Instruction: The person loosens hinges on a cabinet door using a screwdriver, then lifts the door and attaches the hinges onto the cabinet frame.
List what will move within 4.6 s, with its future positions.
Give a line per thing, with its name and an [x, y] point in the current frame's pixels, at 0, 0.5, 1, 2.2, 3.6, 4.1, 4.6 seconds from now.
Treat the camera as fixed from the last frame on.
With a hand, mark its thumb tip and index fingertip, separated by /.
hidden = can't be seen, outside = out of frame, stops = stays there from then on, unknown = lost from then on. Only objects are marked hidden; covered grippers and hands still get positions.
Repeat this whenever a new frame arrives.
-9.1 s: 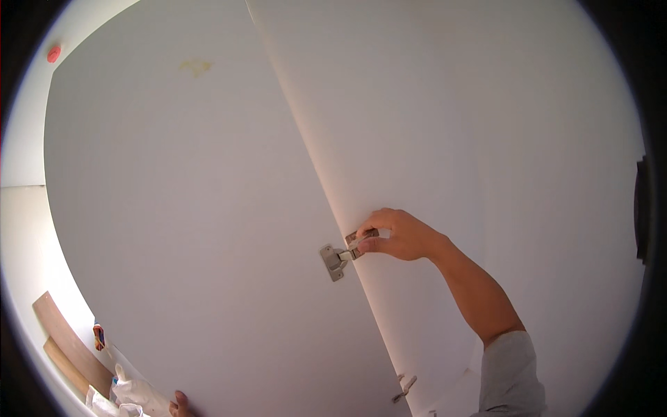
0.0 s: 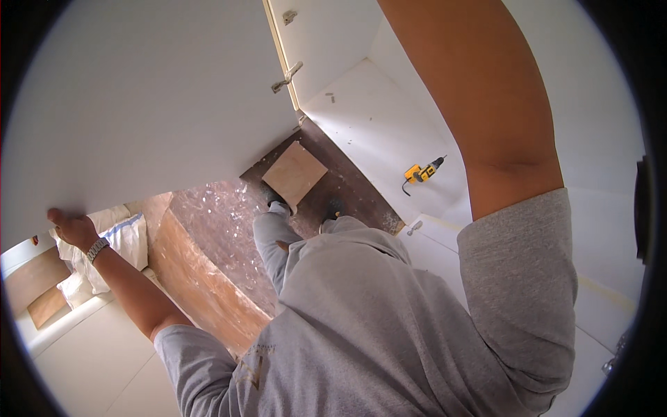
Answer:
white cabinet door with hinges: [141, 94] [143, 87] [128, 54] hidden hidden hidden hidden
left hand: [49, 212]/[57, 204] [44, 206]/[54, 194] [46, 208]/[53, 193] [34, 188]/[45, 180] [38, 199]/[44, 185] [30, 207]/[43, 206] [37, 204]/[46, 190]

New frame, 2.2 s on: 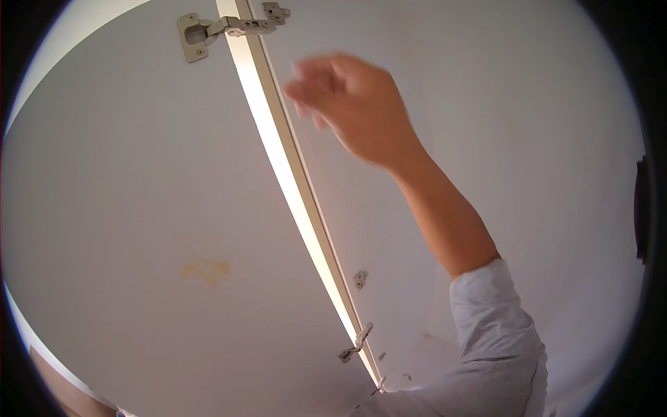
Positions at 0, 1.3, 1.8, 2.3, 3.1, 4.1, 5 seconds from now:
white cabinet door with hinges: [177, 261] [167, 307] [166, 317] [174, 311] [186, 314] [171, 317] [174, 289]
right hand: [297, 87]/[303, 87] outside outside outside outside outside outside

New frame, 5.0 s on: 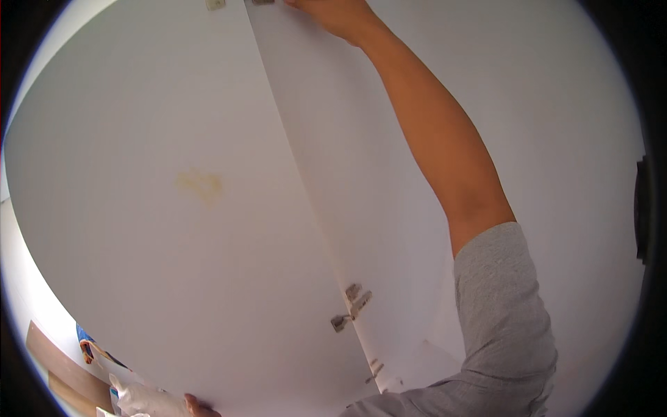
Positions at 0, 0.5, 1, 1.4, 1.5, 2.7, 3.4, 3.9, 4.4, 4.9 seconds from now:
white cabinet door with hinges: [182, 261] [207, 291] [213, 292] [214, 294] [213, 293] [213, 291] [232, 314] [228, 302] [222, 299] [218, 298]
left hand: [190, 397]/[188, 389] [171, 397]/[176, 388] [168, 404]/[171, 395] [168, 403]/[173, 395] [167, 402]/[172, 394] [170, 402]/[173, 392] [165, 402]/[169, 392] [169, 405]/[171, 396] [169, 406]/[172, 396] [173, 409]/[176, 400]
right hand: outside [370, 309]/[369, 309] [351, 304]/[351, 306] [350, 307]/[352, 305] [350, 307]/[353, 305] [350, 306]/[353, 305] [342, 307]/[343, 290] [342, 310]/[350, 296] stops

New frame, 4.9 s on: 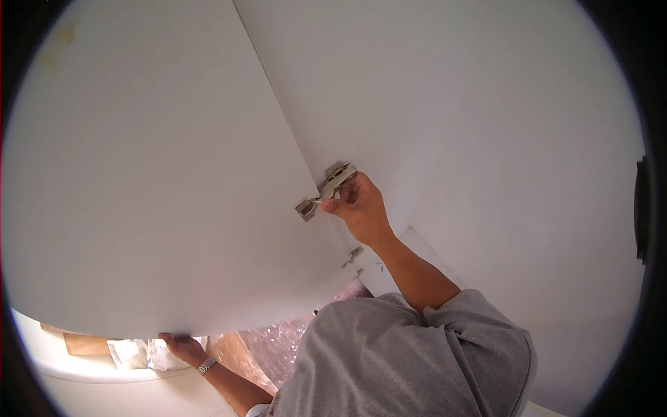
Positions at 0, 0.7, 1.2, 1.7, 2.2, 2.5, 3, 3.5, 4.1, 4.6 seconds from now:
white cabinet door with hinges: [172, 198] [171, 192] [165, 185] [182, 185] [183, 191] [183, 197] [210, 219] [205, 211] [183, 186] [176, 189]
left hand: [158, 336]/[160, 320] [157, 341]/[159, 323] [151, 326]/[153, 311] [152, 318]/[154, 303] [159, 334]/[160, 318] [162, 347]/[161, 330] [163, 345]/[160, 330] [160, 344]/[158, 328] [163, 343]/[162, 327] [167, 348]/[166, 332]
right hand: [321, 201]/[333, 184] [319, 209]/[337, 196] [321, 209]/[339, 194] [322, 205]/[338, 192] [323, 205]/[336, 187] [324, 207]/[337, 187] [333, 199]/[349, 183] [330, 198]/[348, 182] [338, 193]/[349, 177] [330, 201]/[347, 180]

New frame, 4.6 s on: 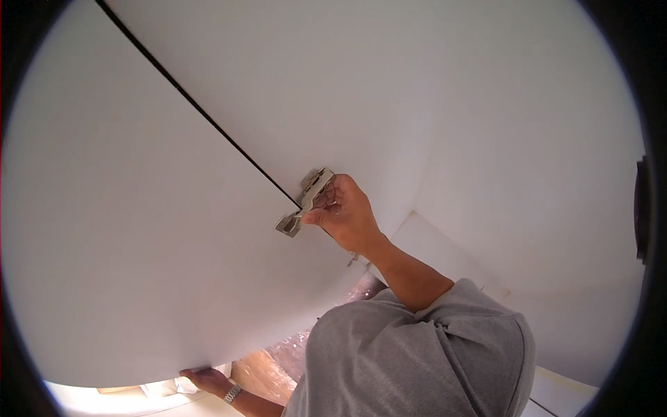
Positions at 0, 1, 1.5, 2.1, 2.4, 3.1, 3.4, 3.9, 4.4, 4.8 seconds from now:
white cabinet door with hinges: [156, 224] [159, 221] [153, 218] [154, 220] [161, 219] [161, 213] [165, 210] [162, 212] [159, 220] [151, 213]
left hand: [180, 373]/[178, 358] [189, 363]/[183, 355] [187, 361]/[180, 352] [190, 362]/[182, 354] [190, 359]/[182, 350] [183, 357]/[176, 348] stops
right hand: [303, 215]/[320, 188] [306, 215]/[318, 207] [306, 213]/[317, 194] [309, 213]/[317, 219] [314, 207]/[319, 218] [313, 208]/[319, 218] [320, 198]/[324, 216] [326, 184]/[322, 212] stops

